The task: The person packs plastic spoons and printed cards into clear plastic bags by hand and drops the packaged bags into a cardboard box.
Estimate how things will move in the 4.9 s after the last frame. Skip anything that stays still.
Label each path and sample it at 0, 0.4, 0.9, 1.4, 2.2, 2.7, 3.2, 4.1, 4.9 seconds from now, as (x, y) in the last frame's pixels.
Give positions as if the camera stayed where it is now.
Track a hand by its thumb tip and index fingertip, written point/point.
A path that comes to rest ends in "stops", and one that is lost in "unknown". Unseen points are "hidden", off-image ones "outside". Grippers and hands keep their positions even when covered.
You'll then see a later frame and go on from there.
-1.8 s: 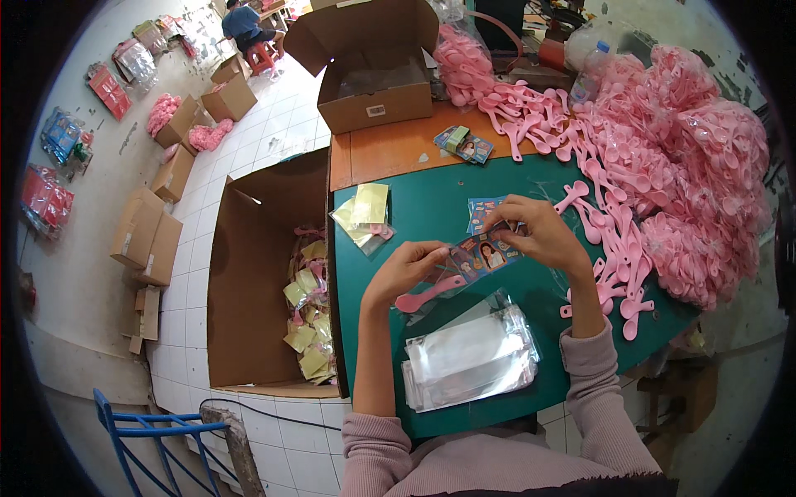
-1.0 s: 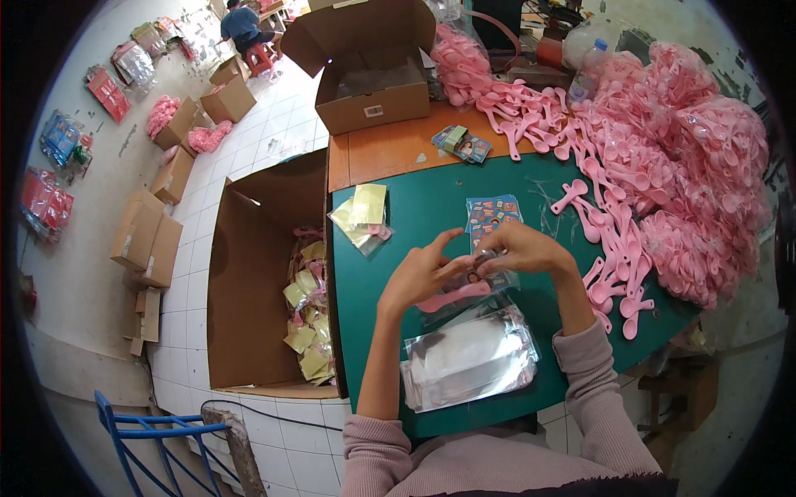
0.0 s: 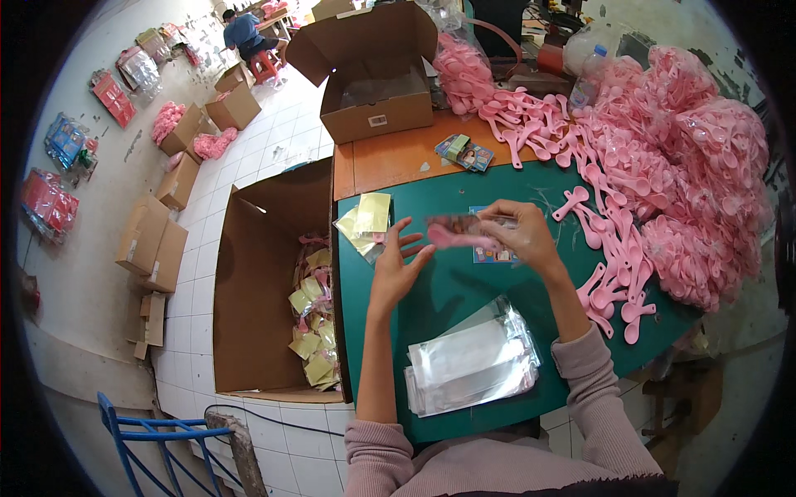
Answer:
printed card with yellow back: (458, 225) (438, 234) (440, 234) (439, 235) (436, 231) (446, 233) (449, 241) (443, 247) (440, 250)
pink plastic spoon: (460, 239) (450, 268) hidden hidden (453, 259) (458, 262) (459, 267) (457, 275) (457, 276)
clear plastic bag: (468, 232) (439, 249) (442, 243) (441, 245) (440, 248) (448, 250) (451, 257) (445, 254) (443, 257)
left hand: (429, 248)/(413, 222) (432, 278)/(422, 257) (418, 270)/(407, 257) (433, 277)/(407, 251) (449, 277)/(451, 261) (449, 291)/(452, 266) (441, 283)/(436, 266) (440, 279)/(433, 284) (434, 276)/(425, 265)
right hand: (480, 227)/(478, 213) (445, 283)/(443, 269) (444, 296)/(446, 287) (444, 298)/(444, 290) (485, 272)/(474, 247) (470, 267)/(468, 254) (471, 279)/(470, 270) (463, 273)/(466, 275) (468, 272)/(467, 265)

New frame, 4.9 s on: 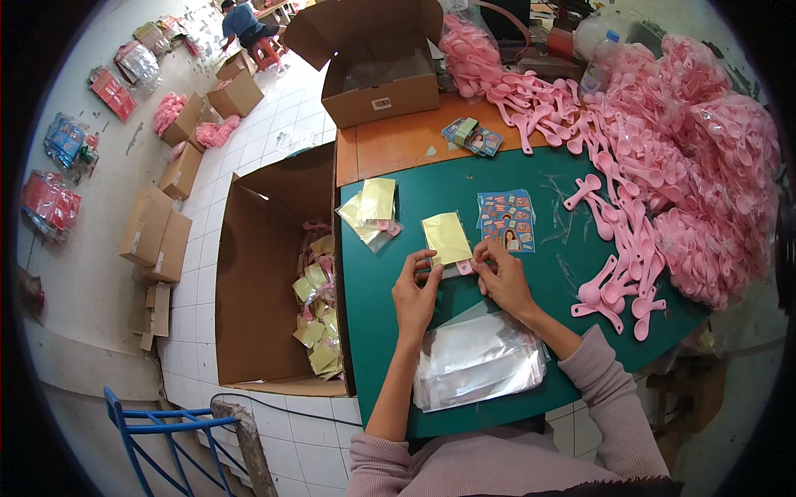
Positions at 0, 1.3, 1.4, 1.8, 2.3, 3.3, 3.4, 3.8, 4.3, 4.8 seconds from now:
printed card with yellow back: (446, 237) (340, 219) (286, 224) hidden hidden hidden hidden hidden hidden hidden
clear plastic bag: (449, 245) (342, 226) (289, 231) hidden hidden hidden hidden hidden hidden hidden
bunch of packaged spoons with cards: (372, 211) (323, 202) (263, 210) hidden hidden hidden hidden hidden hidden hidden
bunch of pink plastic spoons: (537, 107) (537, 107) (537, 107) (537, 107) (542, 108) (577, 189) (585, 210) (573, 217) stops
pink plastic spoon: hidden hidden hidden hidden hidden (461, 94) (461, 94) (450, 104) (490, 91) (518, 83)
left hand: (440, 265)/(431, 253) (351, 241)/(334, 204) (301, 244)/(274, 211) (378, 291)/(362, 259) (407, 314)/(388, 283) (401, 310)/(384, 279) (400, 311)/(384, 280) (405, 319)/(386, 288) unknown
right hand: (475, 261)/(474, 253) (665, 172)/(656, 178) (652, 147)/(656, 152) (593, 199)/(582, 189) (517, 117)/(520, 91) (569, 204)/(556, 171) (588, 217)/(569, 192) (469, 112)/(457, 109) (513, 89)/(518, 74) (527, 104)/(525, 96)

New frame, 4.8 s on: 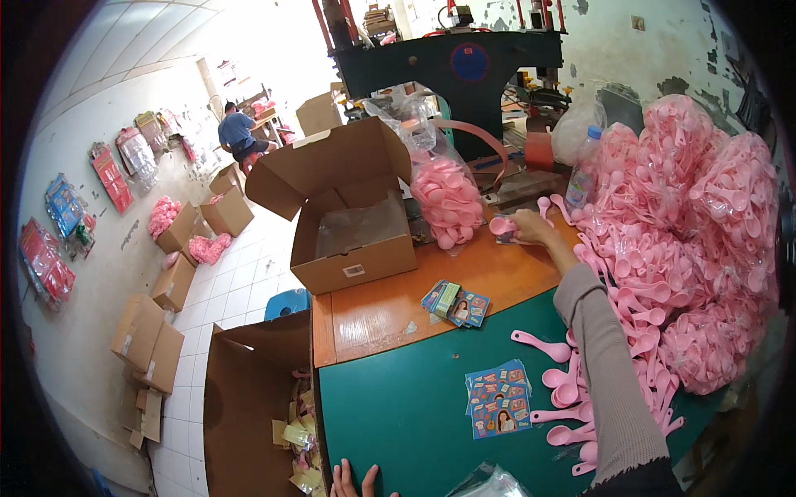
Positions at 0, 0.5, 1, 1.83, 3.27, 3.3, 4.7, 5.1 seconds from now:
pair of pink plastic spoons: (552, 206) (548, 213) (574, 298) hidden hidden hidden hidden hidden
pink plastic spoon: hidden hidden hidden hidden (493, 428) (490, 430) (404, 470) (400, 471)
clear plastic bag: hidden hidden hidden (472, 495) (430, 478) (430, 477) (414, 449) (414, 455)
printed card with yellow back: (499, 400) (499, 400) (499, 400) (499, 400) (499, 400) (499, 400) (493, 377) (465, 397)
left hand: outside/(371, 469) outside/(373, 469) (394, 484)/(372, 459) (468, 469)/(456, 454) (443, 464)/(445, 446) (443, 463)/(444, 445) (404, 427)/(425, 428) (408, 429)/(424, 429)
right hand: (513, 235)/(510, 225) (544, 233)/(536, 227) (590, 316)/(574, 322) (584, 429)/(585, 422) (532, 407)/(543, 396) (532, 401)/(543, 390) (515, 395)/(517, 374) (486, 399)/(482, 383)

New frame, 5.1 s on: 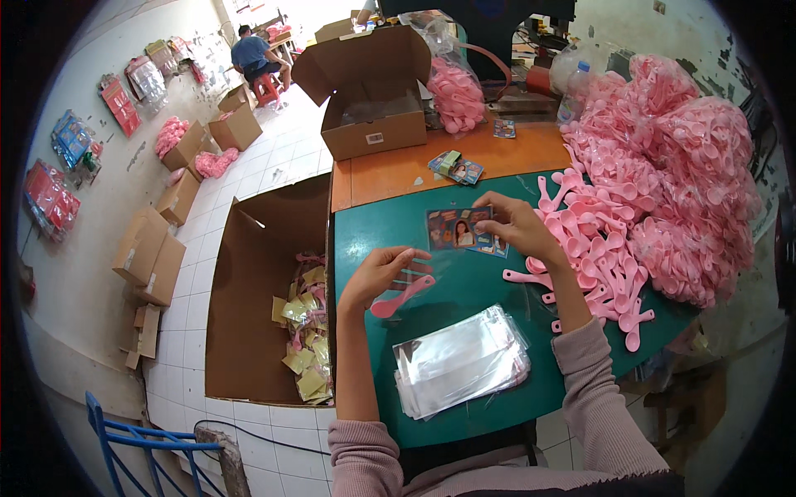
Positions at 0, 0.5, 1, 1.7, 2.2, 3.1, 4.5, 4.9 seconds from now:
pink plastic spoon: (402, 298) (407, 299) (407, 299) (409, 302) (409, 304) (414, 309) stops
clear plastic bag: (415, 281) (422, 282) (419, 285) (420, 287) stops
printed card with yellow back: (461, 229) (469, 228) (461, 237) (463, 241) (462, 233) (458, 252) (464, 230) (462, 230)
left hand: (413, 248)/(425, 257) (424, 253)/(435, 261) (419, 250)/(432, 262) (423, 253)/(437, 264) (421, 257)/(432, 265) (422, 262)/(434, 274) (425, 260)/(438, 273) (424, 256)/(436, 268)
right hand: (479, 226)/(477, 213) (492, 219)/(479, 204) (481, 224)/(469, 212) (484, 226)/(470, 217) (481, 224)/(471, 212) (479, 239)/(466, 226) (487, 224)/(472, 209) (488, 225)/(474, 212)

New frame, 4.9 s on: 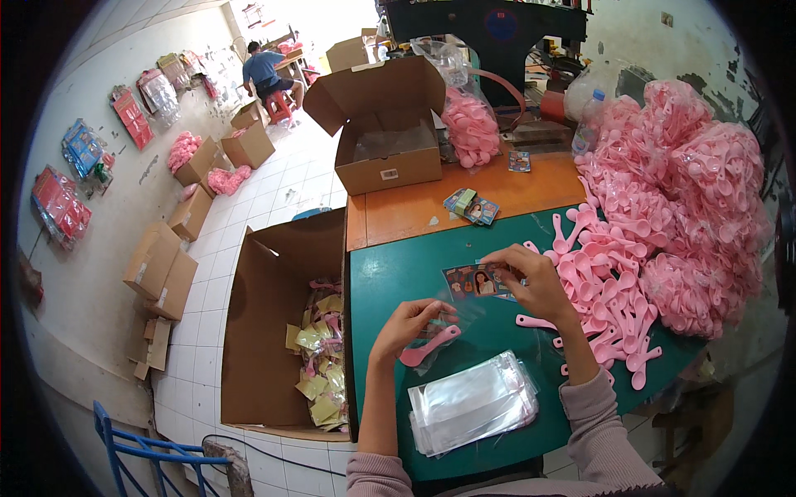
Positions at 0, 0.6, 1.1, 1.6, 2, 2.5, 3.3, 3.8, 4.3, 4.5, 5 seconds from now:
pink plastic spoon: (429, 347) (429, 347) (433, 350) (445, 356) (459, 314) (487, 305) (473, 317) (466, 323) stops
clear plastic bag: (435, 335) (437, 336) (445, 339) (454, 345) (463, 308) (477, 301) (454, 318) (453, 315) (449, 314) (451, 313) (458, 316)
printed card with yellow back: (476, 281) (484, 285) (488, 308) (466, 333) (457, 300) (463, 295) (454, 307) (446, 300) (447, 305) (450, 303) (453, 300)
left hand: (438, 301)/(450, 311) (441, 303)/(451, 317) (454, 311)/(457, 320) (468, 316)/(469, 304) (429, 325)/(432, 312) (435, 326)/(428, 306) (443, 338)/(436, 317) (444, 335)/(430, 309) (442, 340)/(427, 307) (442, 339)/(428, 307) (453, 336)/(448, 312)
right hand: (502, 274)/(489, 263) (507, 277)/(495, 265) (505, 294)/(492, 285) (478, 329)/(478, 314) (484, 300)/(492, 296) (483, 313)/(480, 294) (455, 361)/(456, 352) (488, 345)/(488, 335) (455, 361)/(451, 353) (450, 359)/(448, 352) (610, 250)/(609, 243)

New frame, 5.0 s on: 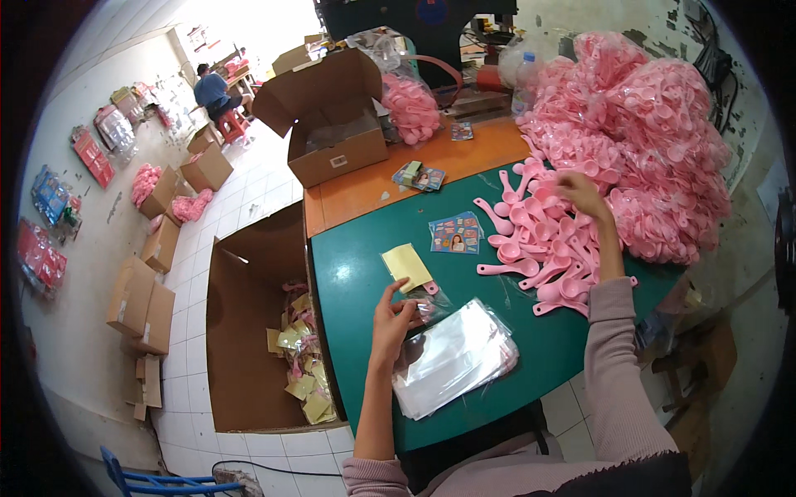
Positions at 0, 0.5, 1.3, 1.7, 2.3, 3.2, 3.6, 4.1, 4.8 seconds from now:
pink plastic spoon: (429, 287) (411, 284) (415, 287) (420, 291) (389, 285) (342, 272) stops
clear plastic bag: (414, 281) (400, 280) (399, 277) (399, 279) (371, 270) (339, 253) stops
printed card with yellow back: (407, 266) (393, 267) (395, 269) (396, 274) (368, 264) (339, 247) stops
pink plastic spoon: hidden hidden hidden hidden hidden (493, 254) (448, 280) (438, 310) (428, 295)
left hand: (414, 302)/(406, 281) (386, 302)/(389, 290) (398, 306)/(392, 299) (401, 305)/(393, 309) (373, 293)/(357, 275) (421, 308)/(417, 300) (418, 303)/(413, 292) (428, 311)/(428, 300) (420, 302)/(421, 288)
right hand: (552, 194)/(550, 188) (428, 289)/(427, 280) (425, 292)/(428, 288) (424, 285)/(428, 282) (431, 264)/(426, 256) (487, 215)/(492, 204) (450, 282)/(453, 289) (447, 310)/(442, 303) (437, 274)/(432, 265)

